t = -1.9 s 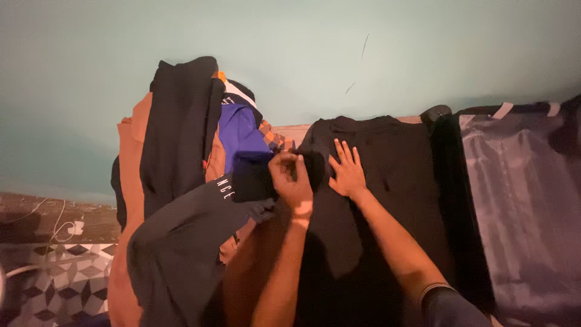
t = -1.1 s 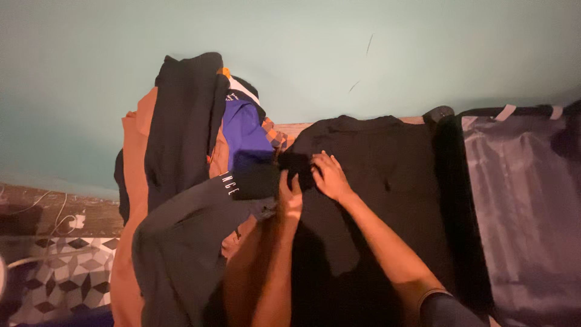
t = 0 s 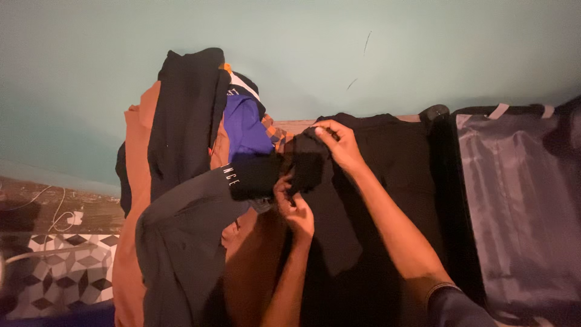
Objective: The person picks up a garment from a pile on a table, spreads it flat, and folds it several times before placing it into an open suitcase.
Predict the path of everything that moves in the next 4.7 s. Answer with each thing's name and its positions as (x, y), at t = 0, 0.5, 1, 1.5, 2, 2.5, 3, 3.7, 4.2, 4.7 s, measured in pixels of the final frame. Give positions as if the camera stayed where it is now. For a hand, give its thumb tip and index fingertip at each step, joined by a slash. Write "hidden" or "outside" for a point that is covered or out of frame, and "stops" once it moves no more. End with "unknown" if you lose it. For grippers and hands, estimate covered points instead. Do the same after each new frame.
left hand: (296, 189)/(290, 182) (278, 182)/(273, 168) (294, 170)/(280, 165) (296, 169)/(292, 165) (339, 172)/(339, 160) (308, 187)/(306, 185) (304, 192)/(298, 190) (292, 184)/(288, 176) (298, 182)/(291, 173) (282, 198)/(286, 201)
right hand: (320, 128)/(313, 129) (319, 140)/(315, 137) (321, 150)/(318, 135) (311, 158)/(303, 125) (333, 139)/(332, 125) (336, 160)/(337, 150) (324, 155)/(332, 147) (317, 132)/(322, 137) (310, 122)/(305, 110) (386, 155)/(395, 138)

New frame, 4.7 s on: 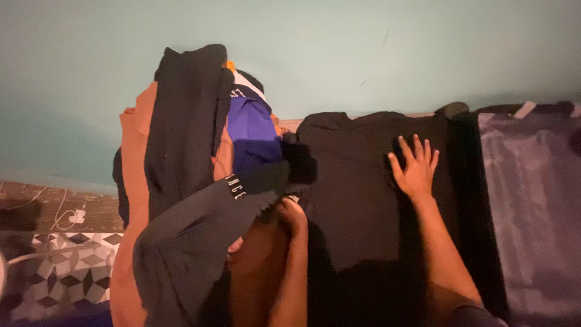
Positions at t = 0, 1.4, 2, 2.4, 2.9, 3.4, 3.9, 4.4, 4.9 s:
black T-shirt: (381, 229) (375, 233) (372, 251) (377, 270) (372, 272) (370, 271) (374, 284) stops
left hand: (283, 199)/(286, 202) (311, 315)/(282, 298) outside (335, 321)/(317, 298) (345, 325)/(322, 289) (303, 219)/(281, 194) (268, 196)/(267, 183) (274, 210)/(255, 196) (287, 231)/(280, 220)
right hand: (392, 155)/(401, 138) outside/(488, 314) outside (453, 325)/(467, 307) (415, 314)/(425, 288) (360, 253)/(364, 238) (315, 203)/(313, 175) (292, 170)/(292, 169) (291, 182)/(289, 173)

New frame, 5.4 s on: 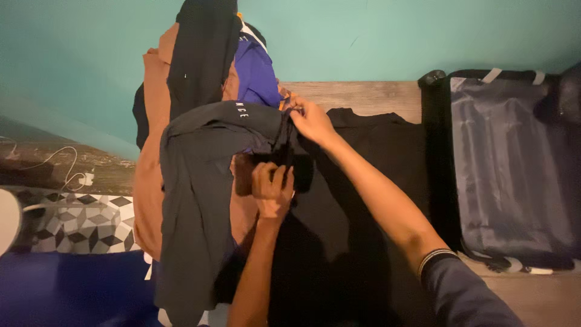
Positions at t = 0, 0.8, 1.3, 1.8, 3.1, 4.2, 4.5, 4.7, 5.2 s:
black T-shirt: (360, 213) (361, 212) (362, 212) (361, 207) (359, 198) (364, 200) (364, 202) (363, 203) (363, 209)
left hand: (289, 167)/(284, 165) (276, 168)/(276, 161) (324, 173)/(322, 160) (316, 188)/(307, 165) (282, 188)/(273, 168) (276, 147)/(267, 147) (284, 153)/(271, 152) (289, 166)/(271, 156) (310, 174)/(302, 160)
right hand: (294, 114)/(291, 111) (298, 168)/(295, 147) (330, 138)/(327, 138) (355, 135)/(360, 127) (330, 140)/(333, 114) (325, 149)/(326, 126) (307, 153)/(307, 131) (303, 157)/(303, 134) (297, 144)/(306, 142)

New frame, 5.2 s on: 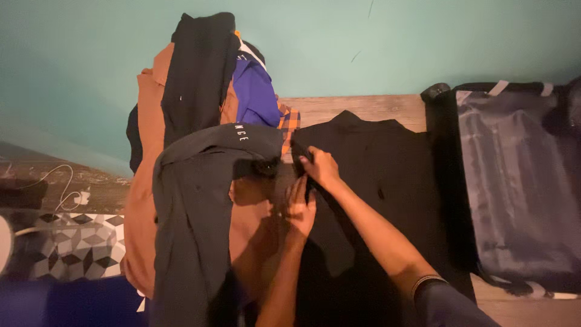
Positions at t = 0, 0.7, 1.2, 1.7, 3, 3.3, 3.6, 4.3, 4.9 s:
black T-shirt: (369, 225) (378, 217) (380, 217) (384, 215) (388, 225) (388, 220) (388, 215) (396, 221) (397, 219)
left hand: (312, 190)/(304, 174) (328, 217)/(326, 192) (343, 220)/(335, 200) (350, 232)/(342, 225) (335, 274)/(327, 259) (337, 287)/(324, 267) (338, 297)/(328, 279) (346, 299)/(330, 282) (341, 312)/(333, 304)
right hand: (299, 158)/(308, 155) (354, 151)/(358, 148) (352, 147)/(359, 141) (357, 142)/(364, 133) (335, 248)/(341, 229) (339, 246)/(349, 226) (345, 240)/(347, 233) (350, 268)/(355, 262) (348, 300)/(354, 278)

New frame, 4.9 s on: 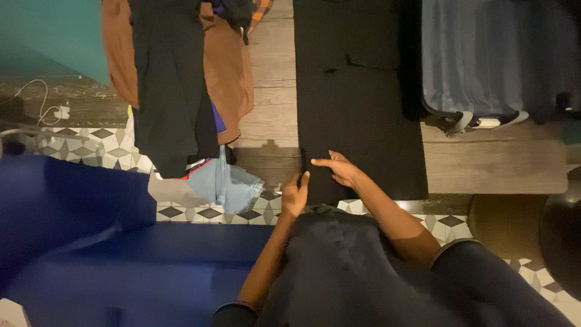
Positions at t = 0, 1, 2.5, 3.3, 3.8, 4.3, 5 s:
black T-shirt: (356, 89) (355, 95) (328, 83) stops
left hand: (308, 174)/(302, 176) (308, 182)/(295, 175) (298, 103)/(291, 74) (302, 90)/(294, 68) (301, 68)/(292, 39) (303, 69)/(294, 41) (300, 130)/(286, 105)
right hand: (313, 161)/(320, 154) (327, 170)/(339, 153) (296, 48)/(308, 28) (277, 26)/(280, 5) (272, 27)/(271, 1) (273, 23)/outside (335, 130)/(340, 104)

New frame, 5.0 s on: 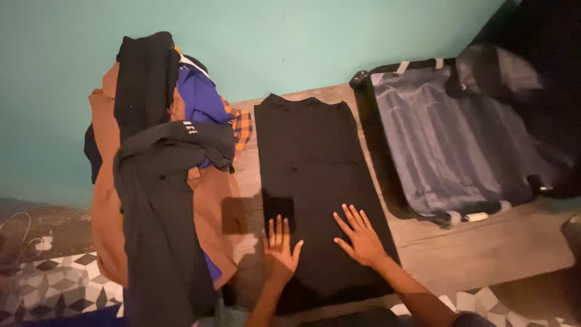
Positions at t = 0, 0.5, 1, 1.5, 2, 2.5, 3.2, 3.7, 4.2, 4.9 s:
black T-shirt: (318, 189) (318, 189) (318, 189) (318, 189) (318, 189) (318, 189) (318, 189) (316, 189) (312, 191) (297, 193)
left hand: (301, 241)/(283, 219) (323, 278)/(298, 251) (330, 275)/(305, 246) (336, 270)/(324, 243) (332, 211)/(319, 189) (304, 158)/(288, 144) (308, 156)/(295, 141) (369, 193)/(366, 186) (364, 180)/(357, 171) (302, 192)/(295, 186)
right hand: (336, 239)/(336, 213) (358, 255)/(357, 229) (353, 252)/(355, 225) (346, 247)/(348, 220) (347, 168)/(350, 154) (315, 126)/(311, 114) (331, 107)/(339, 92) (340, 125)/(350, 116) (339, 122)/(343, 115) (293, 120)/(300, 108)

